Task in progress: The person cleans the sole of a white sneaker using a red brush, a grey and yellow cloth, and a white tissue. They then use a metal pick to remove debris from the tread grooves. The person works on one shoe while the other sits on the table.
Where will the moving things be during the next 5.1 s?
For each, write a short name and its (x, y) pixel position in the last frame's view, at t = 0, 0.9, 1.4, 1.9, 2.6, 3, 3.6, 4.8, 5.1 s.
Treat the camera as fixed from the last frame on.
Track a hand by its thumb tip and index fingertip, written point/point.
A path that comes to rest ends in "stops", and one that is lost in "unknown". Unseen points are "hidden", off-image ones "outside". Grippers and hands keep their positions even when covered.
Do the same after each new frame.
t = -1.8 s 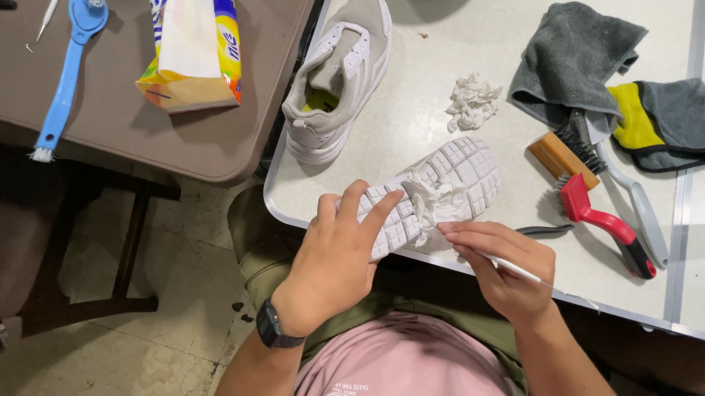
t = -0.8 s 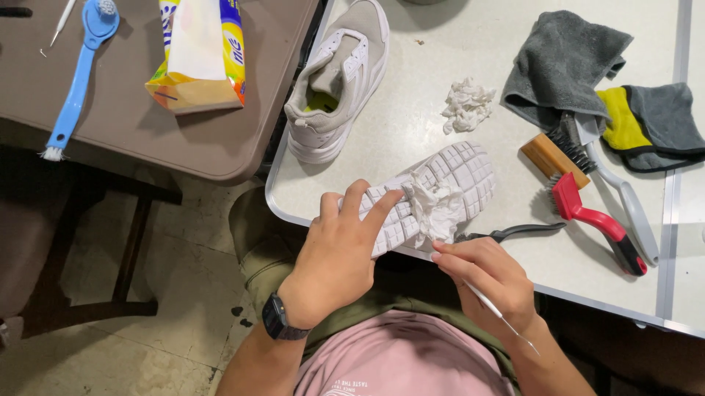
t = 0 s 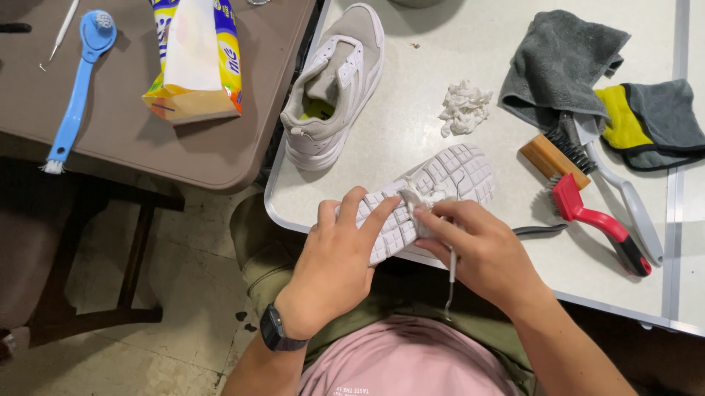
crumpled white tissue: (427, 202) (435, 211) (432, 204) (421, 211) (431, 208) (423, 204) (463, 189) (424, 208) (423, 203)
white-handled metal pick: (453, 259) (491, 262) (468, 256) (452, 245) (477, 255) (453, 253) (505, 232) (459, 238) (450, 242)
left hand: (357, 258)/(394, 200) (358, 259)/(392, 200) (361, 261)/(393, 201) (360, 260)/(393, 200) (360, 257)/(393, 201) (362, 261)/(394, 201) (362, 261)/(392, 201) (394, 273)/(408, 188) (393, 272)/(410, 191)
right hand: (420, 239)/(417, 215) (457, 223)/(457, 219) (447, 226)/(431, 219) (421, 229)/(410, 194) (445, 225)/(442, 221) (429, 228)/(421, 221) (468, 204)/(468, 202) (426, 213)/(429, 209) (424, 213)/(427, 209)

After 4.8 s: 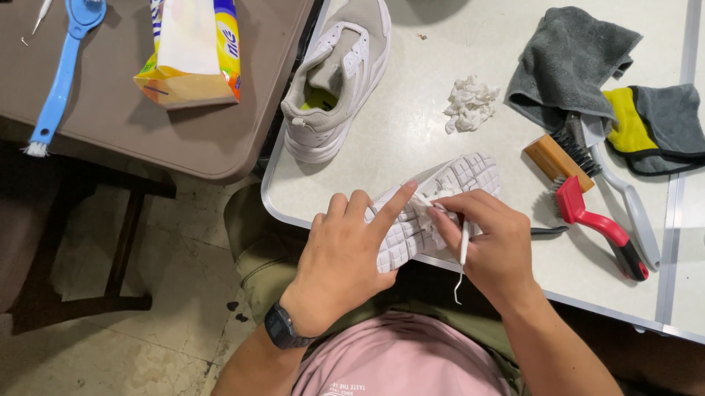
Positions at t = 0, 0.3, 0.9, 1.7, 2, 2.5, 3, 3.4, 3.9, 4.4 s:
white-handled metal pick: (465, 238) (454, 242) (449, 242) (523, 254) (499, 256) (501, 265) (526, 270) (484, 267) (484, 266) (488, 260)
left hand: (395, 271)/(414, 185) (394, 270)/(416, 188) (394, 266)/(414, 197) (396, 270)/(407, 196) (396, 270)/(408, 197) (394, 269)/(416, 205) (397, 270)/(410, 198) (398, 267)/(407, 201) (396, 271)/(406, 206) (395, 269)/(399, 195)
right hand: (432, 212)/(434, 207) (430, 212)/(432, 207) (425, 205)/(434, 196) (453, 233)/(467, 226) (438, 228)/(450, 227) (451, 242)/(450, 242) (467, 234)/(474, 234) (436, 230)/(439, 237) (441, 239)/(443, 243) (437, 229)/(441, 231)

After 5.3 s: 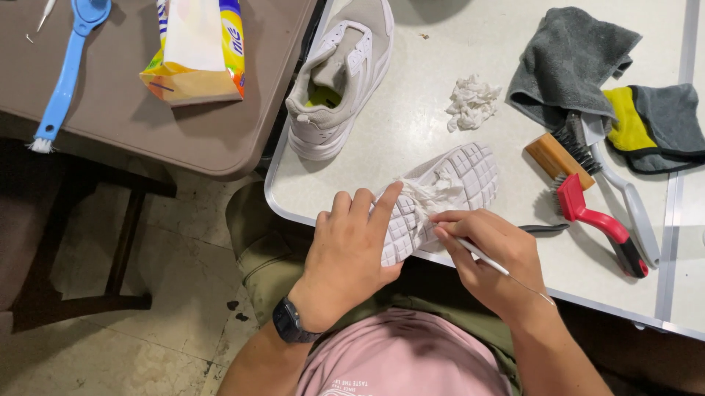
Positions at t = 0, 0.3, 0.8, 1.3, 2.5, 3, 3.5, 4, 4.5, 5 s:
white-handled metal pick: (485, 257) (493, 264) (500, 256) (489, 275) (491, 282) (500, 279) (498, 293) (500, 280) (503, 291) (447, 226)
right hand: (439, 232)/(442, 241) (446, 235)/(446, 242) (447, 227)/(449, 232) (446, 240)/(449, 252) (448, 246)/(449, 256) (450, 241)/(451, 249) (453, 255)/(455, 264) (453, 243)/(451, 250) (454, 257)/(455, 268) (421, 204)/(420, 186)

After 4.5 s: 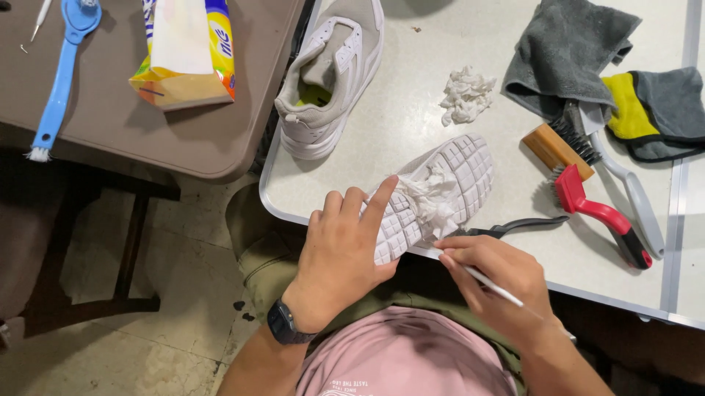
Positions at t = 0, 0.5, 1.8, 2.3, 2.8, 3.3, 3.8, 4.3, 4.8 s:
crumpled white tissue: (433, 202) (416, 196) (422, 205) (439, 206) (496, 174) (444, 186) (424, 171) (425, 127) (439, 108)
white-handled metal pick: (496, 288) (440, 224) (446, 210) (478, 226) (552, 202) (468, 212) (543, 247) (472, 157) (478, 97)
left hand: (397, 263)/(392, 178) (396, 260)/(393, 176) (396, 261)/(394, 173) (396, 259)/(392, 172) (397, 256)/(392, 173) (394, 258)/(408, 182) (395, 261)/(414, 197) (394, 260)/(407, 194) (393, 260)/(400, 193)
right hand: (446, 256)/(448, 266) (413, 202)/(412, 184) (412, 187)/(419, 191) (444, 202)/(448, 203) (519, 165)/(517, 169) (446, 193)/(452, 185) (518, 191)/(486, 178) (446, 121)/(443, 98) (466, 91)/(461, 90)

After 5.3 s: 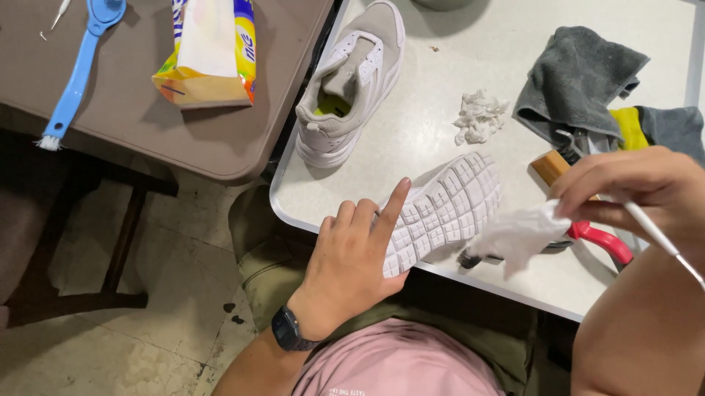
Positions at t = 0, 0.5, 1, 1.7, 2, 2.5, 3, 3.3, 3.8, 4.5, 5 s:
crumpled white tissue: (520, 234) (455, 248) (458, 235) (456, 235) (455, 235) (455, 233) (457, 233) (456, 235) (453, 235) (456, 233) (449, 245)
white-handled metal pick: (650, 227) (466, 232) (507, 244) (525, 206) (511, 205) (514, 204) (518, 207) (520, 205) (508, 214) (507, 260) (471, 266)
left hand: (406, 268)/(405, 183) (403, 273)/(417, 197) (404, 273)/(426, 216) (402, 269)/(427, 215) (403, 273)/(420, 208) (402, 270)/(421, 205) (402, 272)/(425, 219) (402, 271)/(423, 217) (400, 271)/(420, 202) stops
right hand: (571, 218)/(559, 217) (444, 219)/(442, 227) (479, 219)/(455, 207) (484, 206)/(492, 211) (467, 206)/(476, 214) (471, 201)/(475, 207) (472, 205)/(477, 209) (473, 206)/(483, 212) (457, 213)/(463, 214) (476, 226)/(466, 213) (456, 225)/(439, 218)

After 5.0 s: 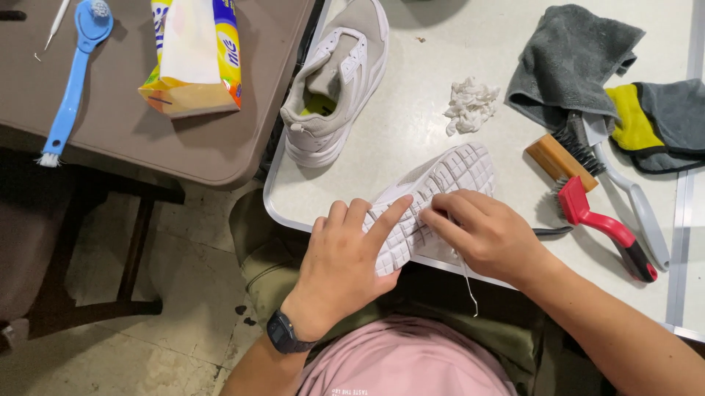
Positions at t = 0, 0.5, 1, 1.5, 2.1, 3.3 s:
white sneaker: (421, 206) (418, 205) (419, 208) (421, 207) (423, 179) (440, 174)
crumpled white tissue: (438, 239) (442, 238) (460, 221) (462, 222) (461, 207) (475, 197)
white-handled metal pick: (460, 259) (454, 243) (488, 221) (513, 233) (496, 223) (505, 222)
left hand: (395, 268)/(409, 198) (396, 266)/(407, 196) (392, 269)/(407, 198) (403, 266)/(416, 191) (423, 197)/(480, 169) (399, 219)/(374, 156)
right hand: (444, 218)/(427, 212) (454, 206)/(433, 204) (479, 195)/(462, 187) (482, 196)/(475, 192) (478, 198)/(471, 190) (487, 187)/(484, 183)

